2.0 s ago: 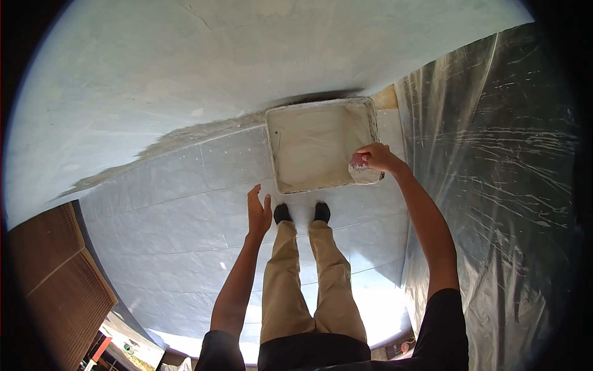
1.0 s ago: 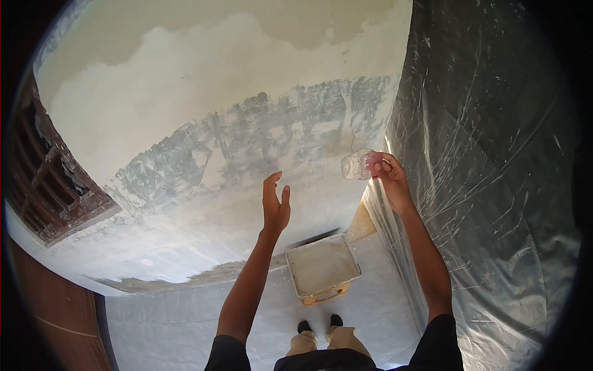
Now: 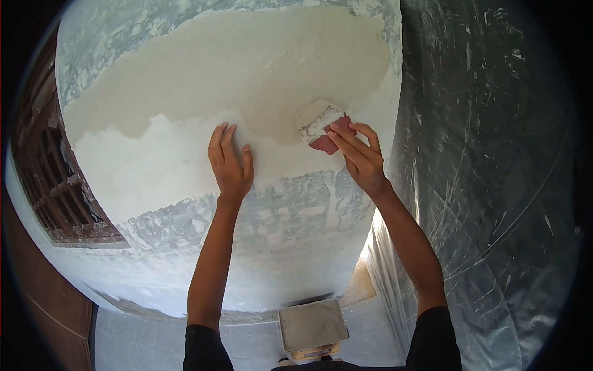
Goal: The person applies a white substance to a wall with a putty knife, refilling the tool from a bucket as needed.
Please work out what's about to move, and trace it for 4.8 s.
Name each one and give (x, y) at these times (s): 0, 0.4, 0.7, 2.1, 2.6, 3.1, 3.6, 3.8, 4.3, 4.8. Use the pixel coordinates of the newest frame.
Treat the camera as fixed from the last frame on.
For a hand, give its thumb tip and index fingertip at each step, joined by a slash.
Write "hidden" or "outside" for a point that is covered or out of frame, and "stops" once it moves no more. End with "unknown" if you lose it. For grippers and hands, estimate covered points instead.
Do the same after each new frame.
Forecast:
red putty knife coated in plaster: (323, 128) (318, 129) (317, 140) (325, 116) (317, 123) (321, 124) (325, 131) (382, 119) (369, 123) (351, 115)
right hand: (343, 144)/(332, 133) (331, 151)/(319, 137) (326, 158)/(316, 144) (331, 119)/(346, 103) (330, 121)/(344, 101) (332, 124)/(346, 104) (334, 131)/(349, 112) (380, 120)/(397, 110) (369, 124)/(387, 112) (354, 118)/(371, 104)

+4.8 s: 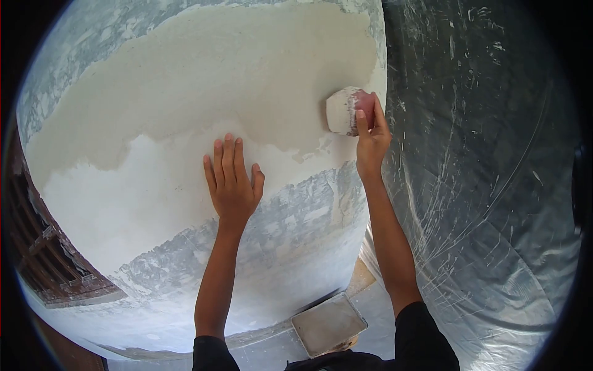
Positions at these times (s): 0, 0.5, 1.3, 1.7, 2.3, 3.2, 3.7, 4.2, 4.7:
red putty knife coated in plaster: (350, 111) (338, 104) (376, 104) (369, 109) (343, 119) (365, 117) (376, 121) (348, 128) (324, 143)
right hand: (355, 114)/(367, 98) (346, 106)/(359, 87) (379, 103)/(392, 93) (373, 108)/(385, 98) (353, 122)/(365, 105) (372, 117)/(386, 104) (380, 121)/(390, 111) (354, 130)/(366, 113) (335, 142)/(348, 121)

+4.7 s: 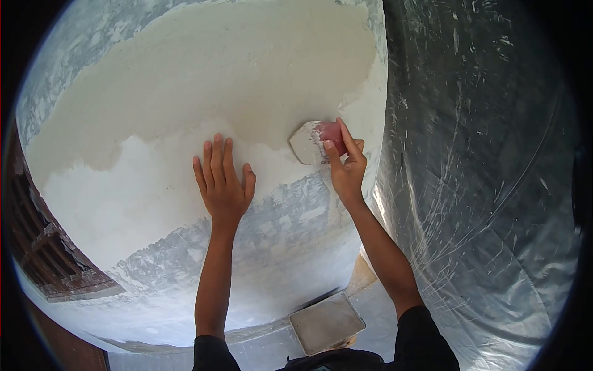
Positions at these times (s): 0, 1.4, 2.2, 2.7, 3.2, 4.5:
red putty knife coated in plaster: (318, 142) (371, 114) (366, 120) (357, 126) (351, 125) (337, 115)
right hand: (329, 141)/(344, 118) (378, 113)/(391, 104) (372, 120)/(386, 109) (367, 124)/(380, 110) (366, 124)/(379, 109) (345, 118)/(356, 96)

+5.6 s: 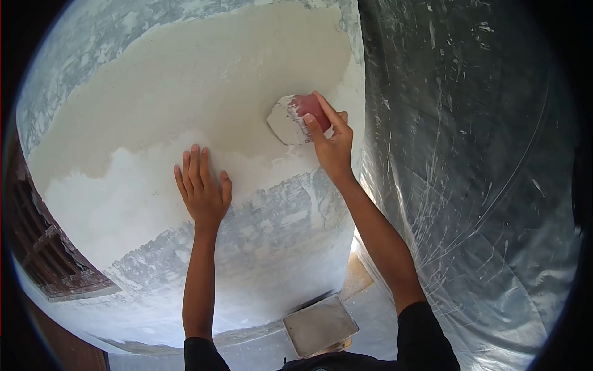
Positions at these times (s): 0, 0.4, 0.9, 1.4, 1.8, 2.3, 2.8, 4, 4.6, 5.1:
red putty knife coated in plaster: (296, 118) (364, 88) (352, 100) (330, 176) (317, 258) (338, 320) (342, 327) (345, 328) (353, 324) (343, 322)
left hand: (219, 172)/(204, 150) (220, 172)/(204, 149) (225, 180)/(208, 156) (241, 222)/(227, 197) (259, 285)/(255, 271) (289, 338)/(285, 331) (298, 354)/(292, 349) (298, 358)/(292, 354) (296, 359)/(290, 355) unknown
right hand: (308, 117)/(319, 93) (372, 90)/(382, 82) (358, 101)/(368, 92) (342, 176)/(343, 167) (325, 256)/(326, 250) (343, 317)/(341, 313) (347, 325)/(343, 324) (349, 325)/(343, 325) (355, 319)/(351, 319) (347, 318)/(344, 315)

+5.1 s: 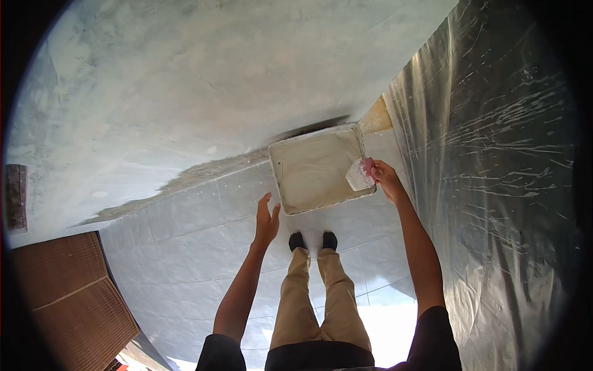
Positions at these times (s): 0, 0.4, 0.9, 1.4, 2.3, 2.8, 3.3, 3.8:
red putty knife coated in plaster: (361, 173) (411, 90) hidden hidden hidden hidden hidden hidden
right hand: (370, 169)/(366, 163) (430, 100)/(423, 81) unknown

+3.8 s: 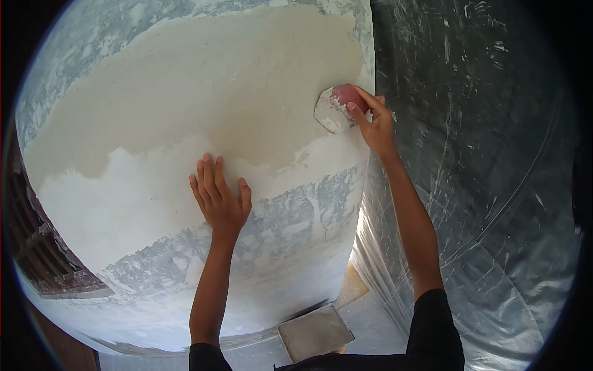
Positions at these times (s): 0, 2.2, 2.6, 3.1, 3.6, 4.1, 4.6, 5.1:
red putty knife coated in plaster: (339, 108) (367, 95) (374, 88) (372, 85) (360, 92) (375, 94) (376, 97) (364, 106)
right hand: (354, 101)/(361, 83) (383, 95)/(388, 84) (381, 89)/(386, 78) (379, 85)/(384, 75) (380, 88)/(386, 76) (385, 94)/(390, 85) (385, 97)/(391, 87) (377, 106)/(383, 96)

